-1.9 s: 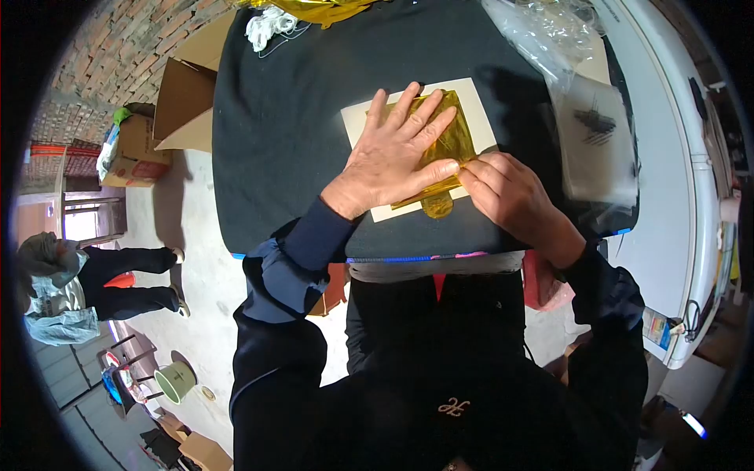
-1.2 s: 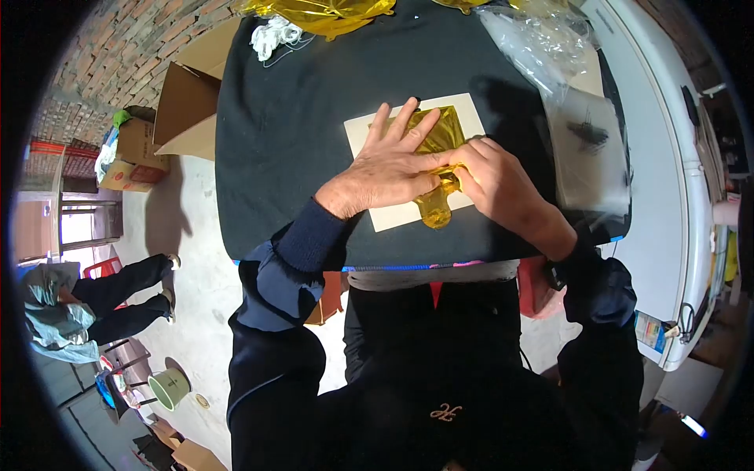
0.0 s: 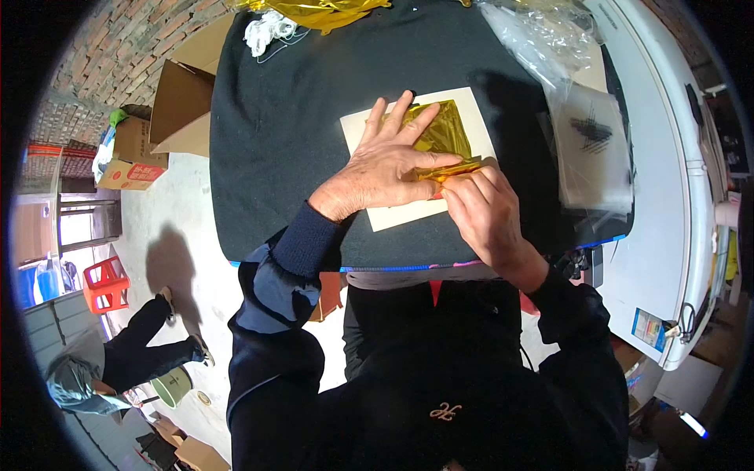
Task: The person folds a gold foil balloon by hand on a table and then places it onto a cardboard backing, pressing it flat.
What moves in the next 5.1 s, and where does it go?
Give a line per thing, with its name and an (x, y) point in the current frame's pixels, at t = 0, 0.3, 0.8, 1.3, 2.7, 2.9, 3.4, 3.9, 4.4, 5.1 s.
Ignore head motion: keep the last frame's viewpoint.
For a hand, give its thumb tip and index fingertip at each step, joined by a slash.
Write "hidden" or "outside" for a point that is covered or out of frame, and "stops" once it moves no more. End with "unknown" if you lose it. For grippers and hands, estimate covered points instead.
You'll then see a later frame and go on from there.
left hand: (437, 189)/(456, 163) (431, 182)/(457, 159) (431, 183)/(455, 165) (426, 183)/(445, 166) (424, 176)/(430, 168) (424, 173)/(429, 168) (423, 192)/(429, 168) (426, 204)/(453, 171) (416, 200)/(454, 171) (440, 167)/(440, 135)
right hand: (448, 193)/(450, 187) (447, 186)/(449, 186) (448, 214)/(442, 200) (441, 226)/(429, 197) (434, 234)/(431, 189) (433, 234)/(431, 189) (428, 231)/(431, 191) (431, 232)/(436, 192) (451, 228)/(450, 202) (449, 202)/(458, 202)

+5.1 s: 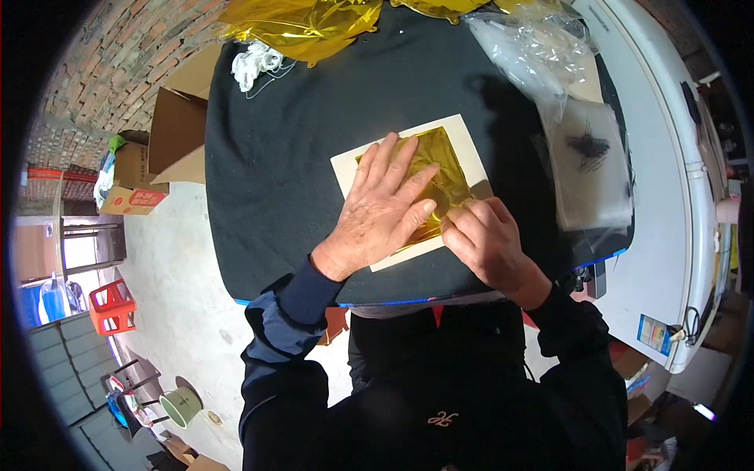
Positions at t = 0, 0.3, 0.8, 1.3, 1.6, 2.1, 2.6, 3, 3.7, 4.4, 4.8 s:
left hand: (433, 204)/(432, 168) (440, 216)/(433, 170) (448, 231)/(440, 170) (446, 232)/(439, 165) (445, 211)/(426, 152) (456, 203)/(435, 149) (460, 207)/(444, 152) (465, 212)/(444, 158) (468, 215)/(445, 156) (452, 208)/(440, 157) (455, 210)/(431, 144)
right hand: (445, 236)/(453, 237) (447, 240)/(450, 234) (461, 248)/(454, 229) (448, 258)/(462, 196) (446, 259)/(462, 195) (483, 237)/(496, 182) (478, 234)/(477, 195) (474, 248)/(473, 215) (479, 206)/(468, 172) (431, 200)/(432, 134) (424, 162)/(426, 116)

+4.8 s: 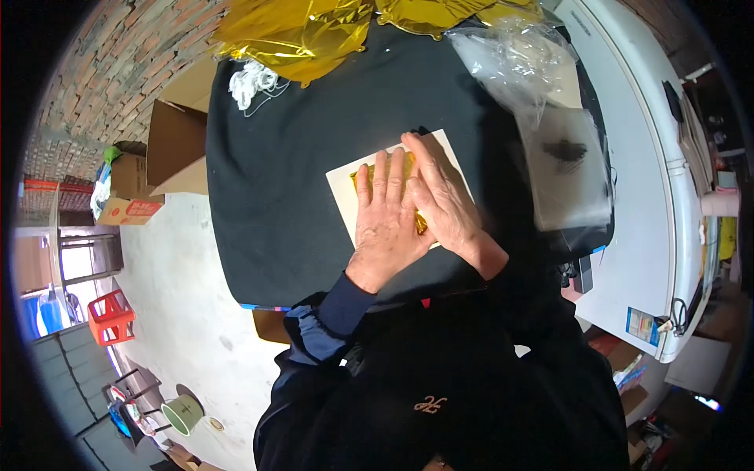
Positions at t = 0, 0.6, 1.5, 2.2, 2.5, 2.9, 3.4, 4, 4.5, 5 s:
left hand: (441, 217)/(417, 158) (355, 253)/(347, 230) (373, 257)/(358, 214) (378, 256)/(369, 213) (380, 252)/(374, 215) (372, 239)/(376, 215) (367, 227)/(370, 206) (358, 205)/(356, 181) (358, 244)/(361, 219) (372, 249)/(373, 217)
right hand: (410, 177)/(412, 134) (387, 197)/(377, 164) (388, 201)/(373, 169) (386, 202)/(374, 170) (381, 212)/(371, 173) (375, 229)/(367, 177) (376, 242)/(364, 179) (380, 238)/(364, 177) (374, 243)/(367, 175) (381, 208)/(369, 169)

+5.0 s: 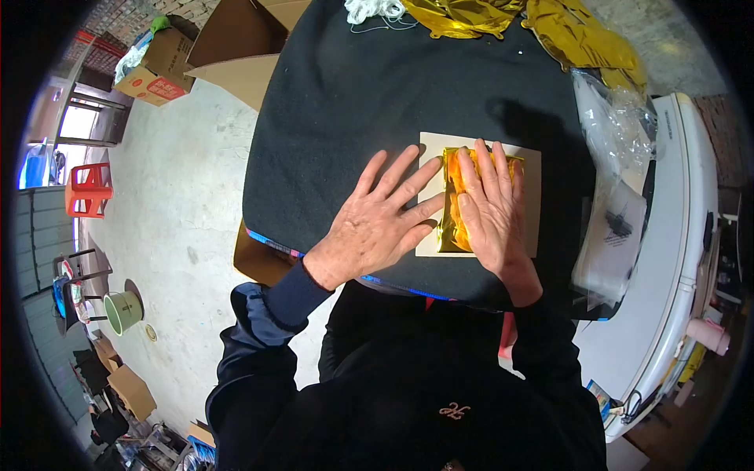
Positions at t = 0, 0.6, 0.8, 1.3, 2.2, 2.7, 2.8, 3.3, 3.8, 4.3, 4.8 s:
left hand: (435, 233)/(446, 201) (443, 213)/(445, 194) (442, 208)/(444, 191) (421, 212)/(432, 195) (436, 246)/(453, 203) (440, 242)/(460, 201) (439, 245)/(460, 202) (443, 234)/(455, 188) (444, 221)/(446, 192) (440, 211)/(448, 198) (446, 189)/(454, 160)
right hand: (459, 196)/(463, 152) (445, 204)/(455, 156) stops

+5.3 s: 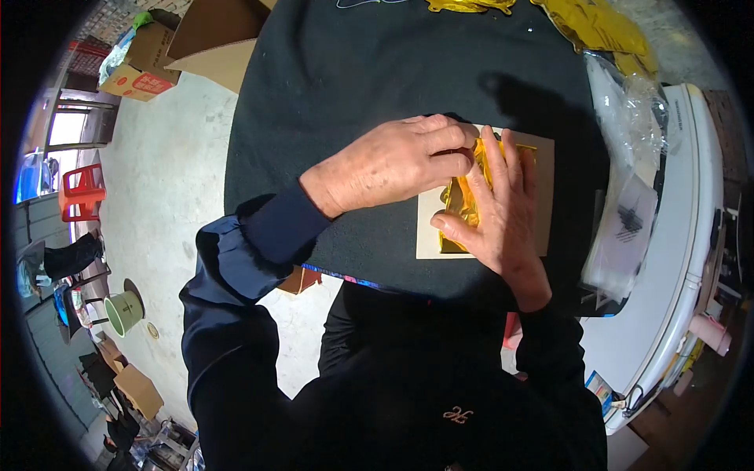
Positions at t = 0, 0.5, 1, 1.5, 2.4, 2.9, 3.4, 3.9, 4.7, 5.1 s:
left hand: (452, 179)/(460, 167) (441, 207)/(461, 179) (442, 200)/(464, 175) (446, 180)/(457, 173) (442, 208)/(449, 181) (441, 209)/(455, 184) (442, 208)/(452, 184) (446, 190)/(454, 183) (432, 194)/(442, 182) (436, 196)/(447, 178)
right hand: (430, 220)/(458, 152) (432, 218)/(463, 144) (470, 190)/(469, 141) (469, 189)/(471, 147) (470, 190)/(474, 143) (469, 190)/(475, 143) (470, 190)/(473, 144) (464, 193)/(474, 144) (439, 215)/(466, 144) (435, 221)/(465, 146)

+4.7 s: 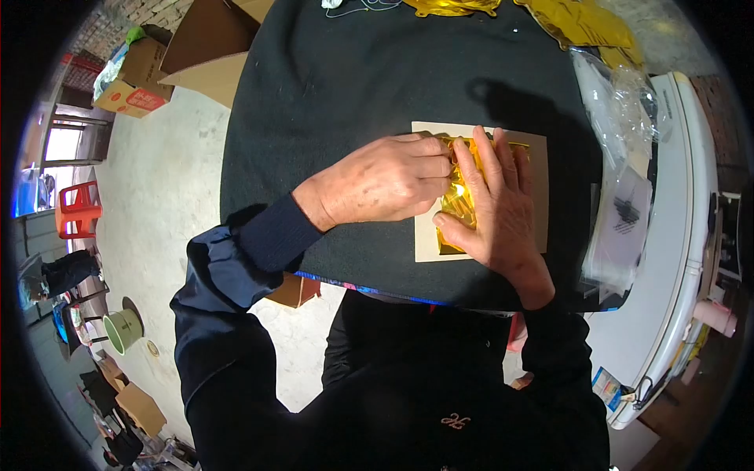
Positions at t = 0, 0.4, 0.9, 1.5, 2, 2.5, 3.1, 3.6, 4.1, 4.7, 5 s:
left hand: (428, 197)/(437, 184) (432, 198)/(441, 180) (414, 250)/(438, 199) (430, 239)/(451, 195) (460, 215)/(447, 196) (459, 204)/(452, 185) (456, 195)/(454, 172) (461, 231)/(449, 180) (443, 257)/(450, 200) (422, 244)/(445, 208) (427, 248)/(447, 211)
right hand: (436, 218)/(459, 145) (432, 224)/(458, 147) (435, 222)/(459, 146) (430, 226)/(452, 150) (431, 227)/(450, 147) (426, 222)/(444, 141) (426, 226)/(444, 145) stops

